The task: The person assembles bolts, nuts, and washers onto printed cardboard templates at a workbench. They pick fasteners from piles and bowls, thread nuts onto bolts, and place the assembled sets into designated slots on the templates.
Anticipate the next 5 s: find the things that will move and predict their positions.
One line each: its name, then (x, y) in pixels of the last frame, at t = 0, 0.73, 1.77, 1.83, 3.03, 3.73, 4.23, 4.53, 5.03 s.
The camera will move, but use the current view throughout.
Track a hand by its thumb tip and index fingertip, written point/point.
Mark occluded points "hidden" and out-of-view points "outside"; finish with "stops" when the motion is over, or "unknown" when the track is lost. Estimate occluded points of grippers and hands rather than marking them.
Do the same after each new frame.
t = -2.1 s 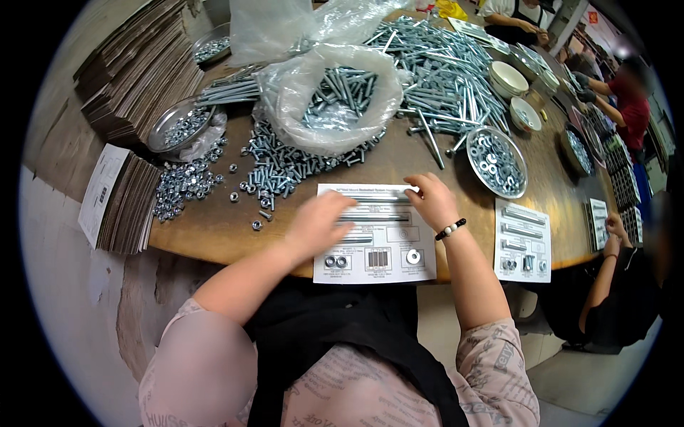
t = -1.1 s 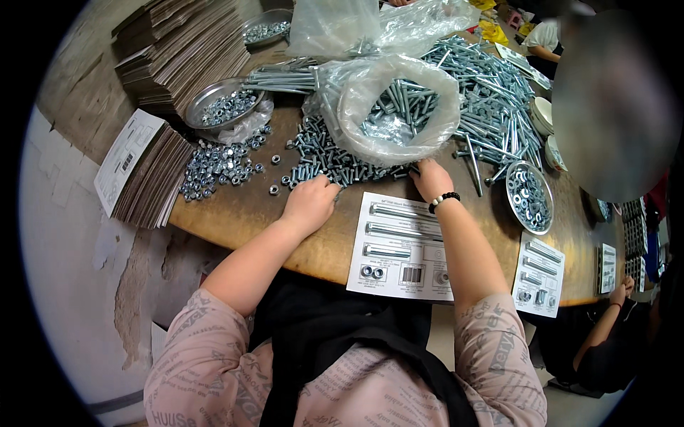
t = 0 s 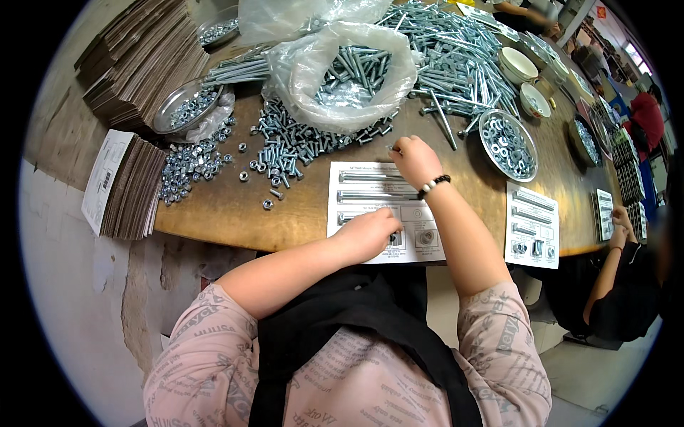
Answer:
printed cardboard template: (384, 211) (384, 211) (384, 211) (384, 211) (456, 219) (510, 229) (528, 231) stops
bunch of short bolts: (393, 236) (383, 229) (535, 251) stops
left hand: (387, 236)/(396, 231) (371, 222)/(378, 214) (382, 242)/(378, 216) (368, 234)/(361, 208) (418, 207)/(412, 186) (484, 226)/(477, 206) (500, 232)/(495, 214) (441, 231)/(449, 207) (146, 157)/(133, 134)
right hand: (393, 152)/(398, 151) (385, 235)/(389, 230) (425, 227)/(426, 217) (436, 232)/(438, 220) (494, 257)/(493, 251) (519, 265)/(526, 256) (529, 261)/(536, 253) (473, 251)/(476, 240) (415, 239)/(412, 230)

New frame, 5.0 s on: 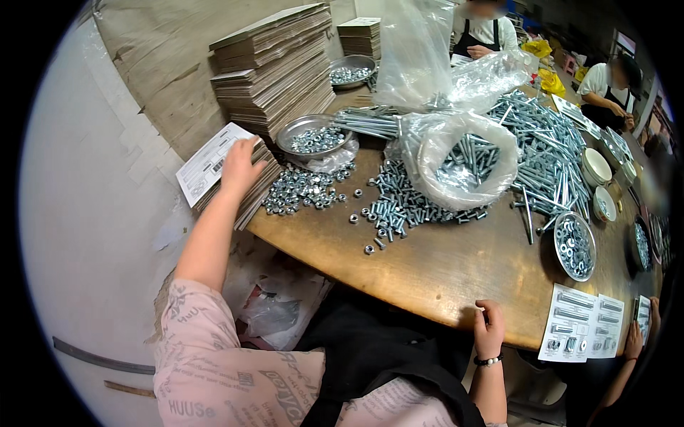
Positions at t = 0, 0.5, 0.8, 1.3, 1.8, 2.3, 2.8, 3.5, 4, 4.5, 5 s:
printed cardboard template: (217, 163) (214, 166) (215, 166) (310, 143) (474, 270) (484, 287) (500, 308) (511, 315) (518, 315) stops
printed cardboard template: hidden hidden hidden hidden (463, 268) (454, 282) (438, 288) (437, 290) (438, 283) stops
left hand: (267, 164)/(261, 138) (260, 153)/(259, 142) (251, 157)/(252, 156) (322, 181)/(335, 170) (421, 281)/(421, 249) (408, 275)/(412, 278) (396, 310)/(414, 281) (387, 318)/(420, 305) (393, 318)/(423, 301) (416, 310)/(431, 281) (419, 312)/(432, 284)
right hand: (478, 313)/(480, 305) (470, 313)/(472, 305) (461, 305)/(461, 297) (455, 282)/(449, 271) (517, 297)/(524, 281) (523, 310)/(526, 302) (500, 332)/(518, 304) (495, 357)/(500, 323) (500, 357)/(508, 324) (524, 240)/(538, 226) (526, 204)/(526, 201)

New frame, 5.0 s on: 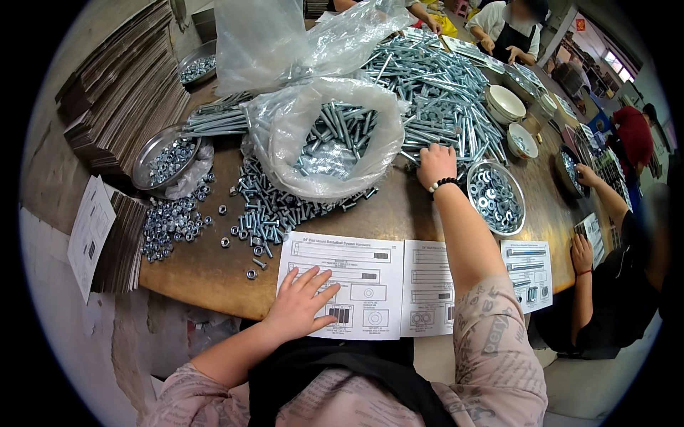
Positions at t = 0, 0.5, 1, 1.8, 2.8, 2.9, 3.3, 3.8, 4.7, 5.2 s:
long steel bolt: hidden (442, 172) (459, 237) (443, 274) stops
bunch of short bolts: hidden hidden hidden hidden hidden (368, 201) (407, 213) (457, 310) stops
left hand: (334, 320)/(336, 287) (329, 291)/(326, 254) (328, 272)/(333, 260) (316, 271)/(324, 262) (350, 208)/(347, 203) (350, 205)/(347, 203) (347, 206)/(343, 198) (415, 292)/(415, 283) (442, 319)/(450, 299) (450, 320)/(461, 299)
right hand: (426, 161)/(426, 158) (434, 168)/(438, 165) (443, 242)/(443, 241) (442, 276)/(434, 269) (374, 199)/(368, 190) (376, 201)/(371, 193) (408, 219)/(409, 207) (466, 306)/(460, 300) (464, 299)/(463, 293) (462, 300)/(462, 296)

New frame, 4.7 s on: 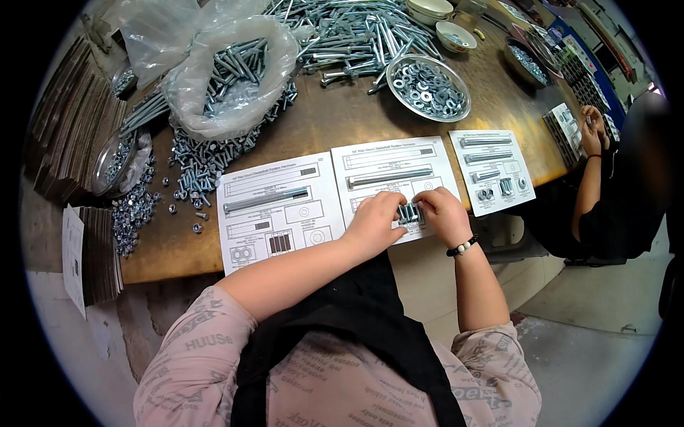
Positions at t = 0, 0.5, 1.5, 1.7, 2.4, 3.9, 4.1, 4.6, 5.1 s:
pair of hex nuts: hidden hidden hidden hidden (177, 208) (239, 254) stops
bunch of short bolts: (408, 212) (413, 216) (417, 208) (423, 214) (411, 214) stops
left hand: (401, 229)/(403, 204) (413, 229)/(416, 202) (417, 225)/(423, 197) (412, 231)/(420, 198) (188, 211)/(180, 200) (248, 259)/(247, 245) (247, 259)/(247, 244) (252, 261)/(252, 244) (203, 189)/(201, 172)
right hand: (422, 203)/(420, 197) (421, 205)/(420, 200) (426, 203)/(427, 197) (430, 198)/(429, 187) (213, 208)/(207, 206) (381, 226)/(371, 218) (380, 230)/(368, 223) (373, 216)/(360, 199) (243, 173)/(237, 162)

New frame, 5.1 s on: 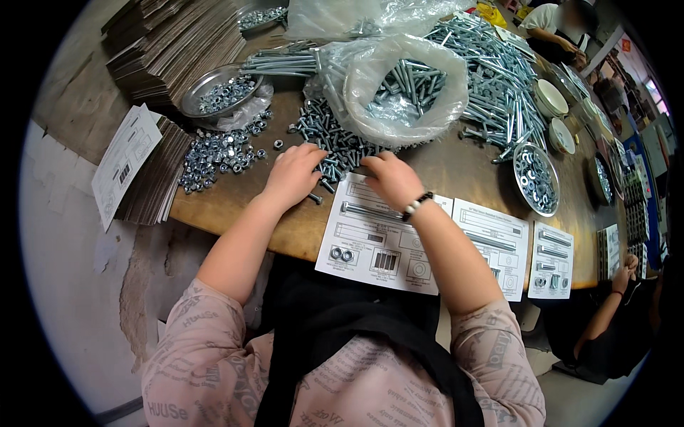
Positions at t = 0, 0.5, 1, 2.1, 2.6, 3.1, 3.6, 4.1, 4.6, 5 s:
bunch of short bolts: hidden (307, 168) (314, 189) (392, 254) (381, 256) (388, 261) stops
left hand: (318, 172)/(324, 155) (309, 175)/(308, 167) (310, 192)/(311, 185) (381, 249)/(393, 247) (368, 241)/(378, 229) (382, 270)/(390, 246) (385, 268)/(393, 243) (335, 175)/(338, 158) (396, 93)/(405, 87) (399, 84)/(400, 84)
right hand: (369, 179)/(366, 166) (354, 176)/(347, 170) (411, 187)/(409, 175) (428, 262)/(420, 256) (379, 272)/(386, 258) (403, 261)/(405, 256) (403, 256)/(404, 249) (437, 145)/(437, 139) (406, 91)/(418, 94) (449, 123)/(448, 123)

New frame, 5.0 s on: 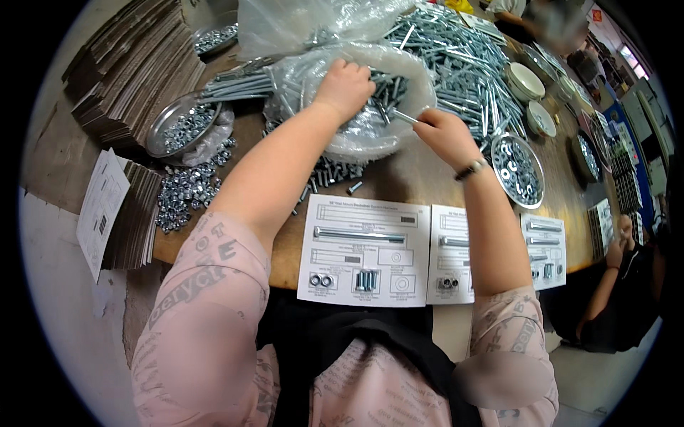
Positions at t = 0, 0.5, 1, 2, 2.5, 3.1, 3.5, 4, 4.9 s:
medium steel bolt: (407, 118) (453, 260) stops
medium steel bolt: hidden (384, 115) (341, 258) stops
extra-long steel bolt: hidden hidden hidden hidden hidden (375, 183) (356, 204) (365, 212) (363, 210)
extra-long steel bolt: hidden hidden hidden hidden hidden (386, 189) (362, 199) (412, 186) (469, 223)
left hand: (360, 91)/(363, 90) (372, 126)/(375, 111) (334, 262)/(338, 253) (238, 93)/(233, 84) (231, 102)/(230, 103) (337, 227)/(340, 211) (313, 210)/(317, 183) (321, 217)/(327, 206) (320, 211)/(325, 197)
right hand: (417, 128)/(417, 127) (465, 264)/(464, 257) (470, 261)/(469, 252) (448, 254)/(448, 245) (426, 253)/(424, 244) (342, 212)/(334, 194) (376, 208)/(372, 198) (416, 202)/(419, 205) (481, 227)/(475, 221)

